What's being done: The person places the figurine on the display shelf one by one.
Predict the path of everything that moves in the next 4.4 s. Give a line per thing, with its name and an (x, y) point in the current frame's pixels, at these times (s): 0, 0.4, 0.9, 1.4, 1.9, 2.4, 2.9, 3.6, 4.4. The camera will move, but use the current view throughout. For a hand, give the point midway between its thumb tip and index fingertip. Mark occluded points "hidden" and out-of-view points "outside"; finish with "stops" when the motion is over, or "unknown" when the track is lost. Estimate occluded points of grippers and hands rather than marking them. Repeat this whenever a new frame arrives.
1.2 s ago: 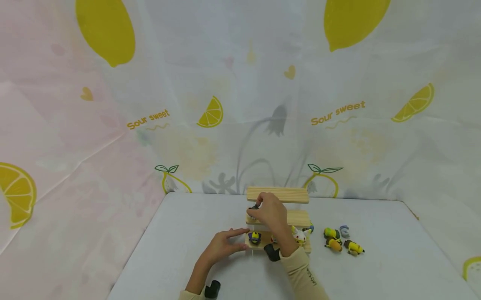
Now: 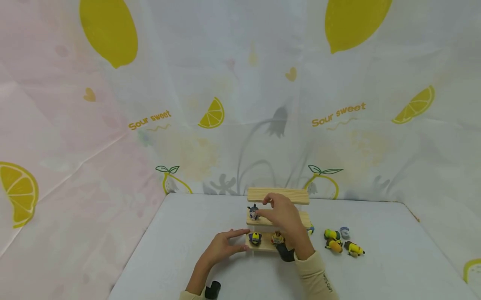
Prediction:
yellow and gray figurine: (311, 230) (311, 230) (311, 230) (311, 230) (311, 230) (310, 231) (314, 224) (322, 220) (324, 216)
right hand: (256, 209) (280, 208) (300, 211) (311, 219) (310, 225) (309, 226) (310, 227) (313, 223) (317, 216)

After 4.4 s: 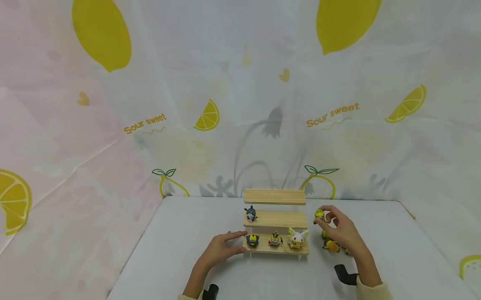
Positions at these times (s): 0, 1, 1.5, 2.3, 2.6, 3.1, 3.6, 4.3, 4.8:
yellow and gray figurine: (320, 216) (302, 208) (287, 207) (273, 213) stops
right hand: (313, 216) (298, 209) (283, 208) (269, 212) (269, 214) (267, 215) (268, 214) (288, 211) (303, 214)

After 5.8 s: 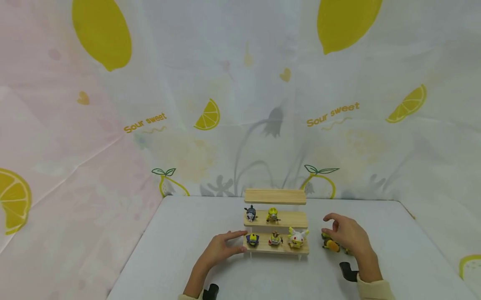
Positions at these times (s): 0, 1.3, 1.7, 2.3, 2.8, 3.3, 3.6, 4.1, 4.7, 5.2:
yellow and green figurine: (325, 237) (325, 234) (326, 233) (331, 230) (335, 229) (336, 227) (334, 223) (331, 215) (316, 210) (307, 210)
right hand: (320, 228) (320, 237) (325, 235) (330, 233) (332, 229) (334, 225) (334, 221) (329, 213) (315, 207) (306, 206)

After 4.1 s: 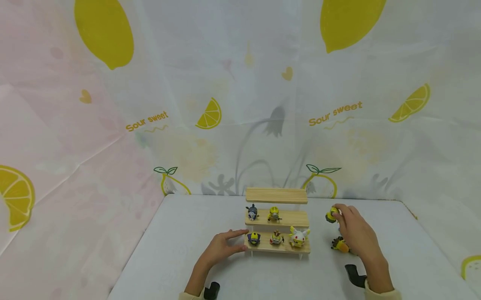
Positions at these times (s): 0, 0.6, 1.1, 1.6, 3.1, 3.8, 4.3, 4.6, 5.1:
yellow and green figurine: (332, 215) (318, 209) (309, 209) (300, 211) (297, 214) stops
right hand: (330, 213) (316, 207) (308, 206) (297, 209) (293, 211) (294, 212) (298, 211) (304, 210) (317, 218)

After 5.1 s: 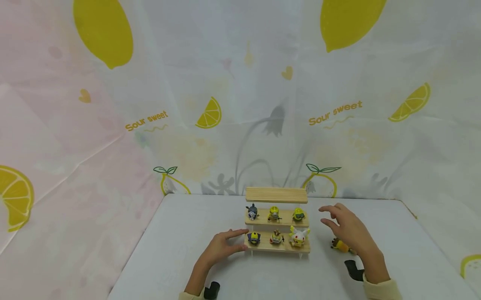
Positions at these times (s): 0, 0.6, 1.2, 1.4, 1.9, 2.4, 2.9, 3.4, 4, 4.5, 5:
orange-headed black figurine: (340, 245) (340, 245) (342, 244) (342, 244) (338, 240) (337, 237) (337, 231) (335, 225) (326, 212) (316, 200) (297, 190)
right hand: (317, 218) (326, 236) (335, 252) (336, 251) (331, 245) (331, 241) (332, 236) (328, 225) (321, 210) (311, 200) (290, 190)

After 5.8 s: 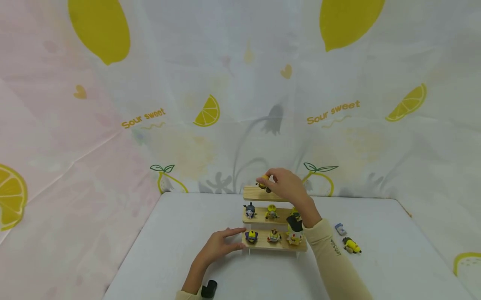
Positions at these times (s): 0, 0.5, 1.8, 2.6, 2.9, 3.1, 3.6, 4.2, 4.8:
orange-headed black figurine: (265, 182) (252, 186) stops
right hand: (256, 183) (245, 187) (245, 188) (246, 189) (247, 189) (248, 189) (248, 187) (247, 186) (259, 185)

